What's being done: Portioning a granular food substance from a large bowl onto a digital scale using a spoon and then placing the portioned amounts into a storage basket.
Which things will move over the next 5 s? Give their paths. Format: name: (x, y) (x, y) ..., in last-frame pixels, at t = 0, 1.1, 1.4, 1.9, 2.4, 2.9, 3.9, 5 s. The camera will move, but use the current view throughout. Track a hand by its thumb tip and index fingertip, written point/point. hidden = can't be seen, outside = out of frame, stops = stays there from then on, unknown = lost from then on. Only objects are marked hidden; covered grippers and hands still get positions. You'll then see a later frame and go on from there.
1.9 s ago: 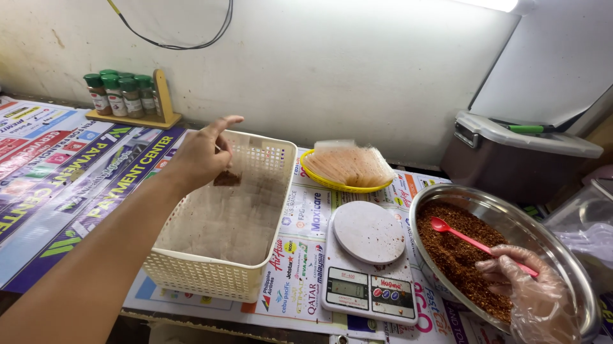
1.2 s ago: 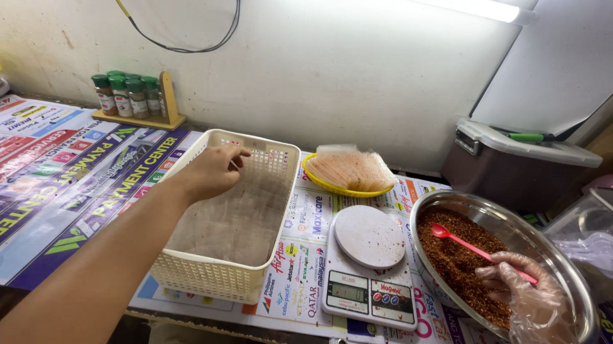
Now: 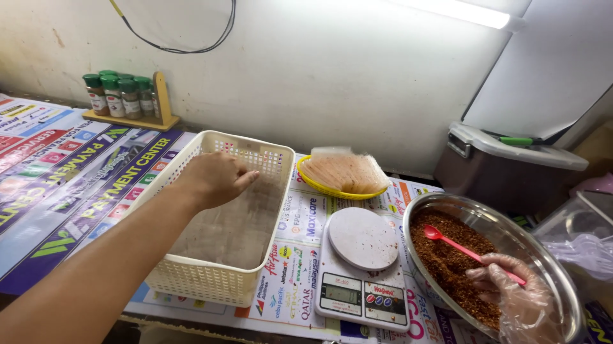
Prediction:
red plastic spoon: (472, 254) (488, 257) (483, 264) (474, 250) (492, 266) (476, 260) stops
left hand: (258, 174)/(238, 186) (257, 179)/(233, 191) (251, 170)/(236, 181) (242, 178)/(239, 179) (245, 187)/(241, 187) (244, 191)/(239, 190) (262, 164)/(260, 166) (332, 159)/(333, 161)
right hand: (490, 268)/(482, 262) (518, 259)/(505, 258) (511, 263)/(496, 260) (493, 262)/(486, 252) (513, 259)/(495, 260) (489, 259)/(472, 259) (481, 265)/(469, 259) (482, 265)/(467, 258)

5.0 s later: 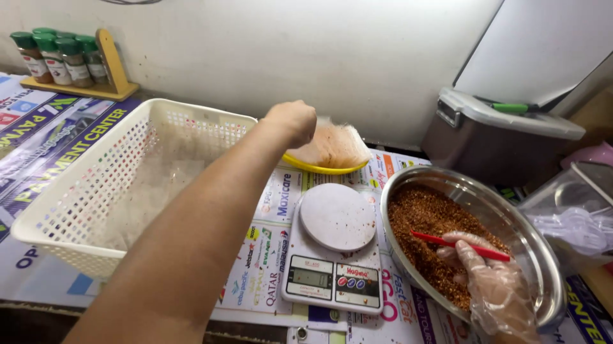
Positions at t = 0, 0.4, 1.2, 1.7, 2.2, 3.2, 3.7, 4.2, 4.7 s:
red plastic spoon: (457, 246) (458, 249) (457, 245) (458, 246) (457, 247) (457, 247) (458, 251) (457, 247) (468, 251)
empty clear plastic pouch: hidden hidden hidden hidden hidden (320, 129) (312, 176) (308, 178) (319, 193)
left hand: (303, 134)/(305, 136) (298, 151)/(306, 150) (295, 148)/(308, 152) (298, 150)/(305, 151) (287, 149)/(293, 152) (308, 141)/(321, 136) (315, 173)/(320, 170) (324, 173)/(323, 168) (330, 181)/(322, 181)
right hand: (460, 249)/(446, 242) (462, 248)/(447, 241) (460, 249)/(445, 242) (461, 250)/(447, 241) (459, 251)/(446, 244) (461, 249)/(449, 240) (469, 247)/(460, 242) (466, 249)/(461, 241) (494, 247)/(487, 242)

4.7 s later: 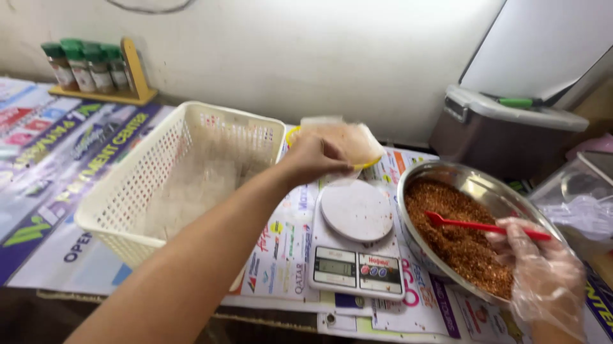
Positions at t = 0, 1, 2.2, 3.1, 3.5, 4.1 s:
red plastic spoon: (486, 227) (456, 214) (423, 222) (437, 225) (421, 220) (414, 223)
empty clear plastic pouch: (343, 177) (358, 182) (372, 194) stops
left hand: (353, 165)/(345, 165) (344, 190)/(345, 191) (349, 231)/(364, 208) (351, 226)/(371, 196) (344, 226)/(364, 199) (355, 228)/(376, 200)
right hand: (511, 222)/(504, 219) (496, 224)/(488, 218) (456, 238)/(444, 231) (484, 237)/(471, 229) (457, 229)/(448, 220) (449, 234)/(438, 225)

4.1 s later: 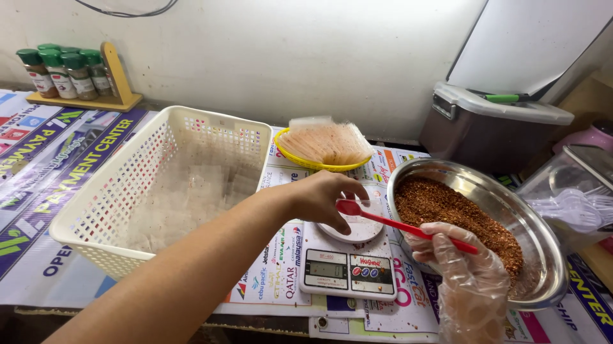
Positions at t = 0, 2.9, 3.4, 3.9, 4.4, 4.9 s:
red plastic spoon: (404, 226) hidden hidden (506, 280) (421, 234) (405, 228)
left hand: (346, 234)/(366, 204) (342, 215)/(354, 190) (341, 212)/(352, 185) (339, 212)/(354, 187) (337, 218)/(356, 197) (332, 218)/(356, 200)

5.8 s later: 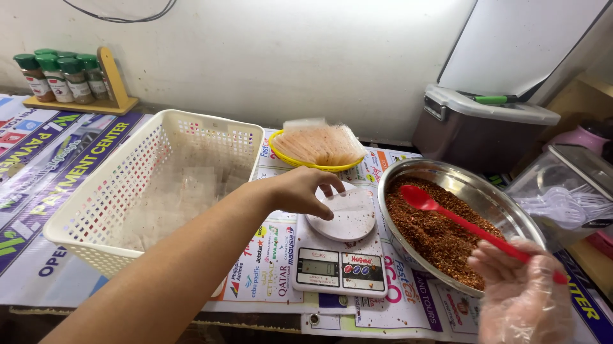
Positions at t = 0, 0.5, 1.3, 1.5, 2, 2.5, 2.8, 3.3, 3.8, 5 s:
red plastic spoon: (476, 231) (511, 264) (512, 248) (515, 264) (474, 236) (511, 239) (500, 236) (490, 231) (528, 240) (478, 197)
empty clear plastic pouch: (346, 201) (345, 195) (343, 191) (344, 190) (342, 191) (344, 194) (344, 192) (349, 183) (348, 187) (343, 195)
right hand: (541, 255)/(511, 245) (556, 259)/(552, 259) (553, 254)/(546, 255) (550, 266)/(546, 264) (507, 241)/(493, 237) (551, 250)/(532, 245) (542, 247)/(524, 243) (510, 246)/(502, 230) (555, 253)/(540, 241) (498, 198)/(490, 194)

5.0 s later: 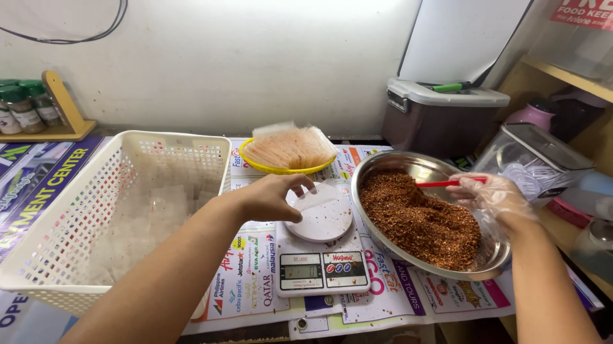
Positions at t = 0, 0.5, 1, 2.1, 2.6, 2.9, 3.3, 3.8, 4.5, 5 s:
red plastic spoon: (443, 183) (464, 215) (441, 212) (459, 185) (404, 173) (439, 194) (512, 201) (486, 223) (509, 221) (451, 226)
right hand: (460, 183)/(452, 180) (485, 225)/(477, 211) (451, 211)/(444, 206) (462, 181)/(457, 178) (402, 171)/(397, 169) (439, 193)/(431, 193) (526, 190)/(519, 192) (505, 216)/(497, 217) (519, 218)/(514, 215) (466, 215)/(451, 221)

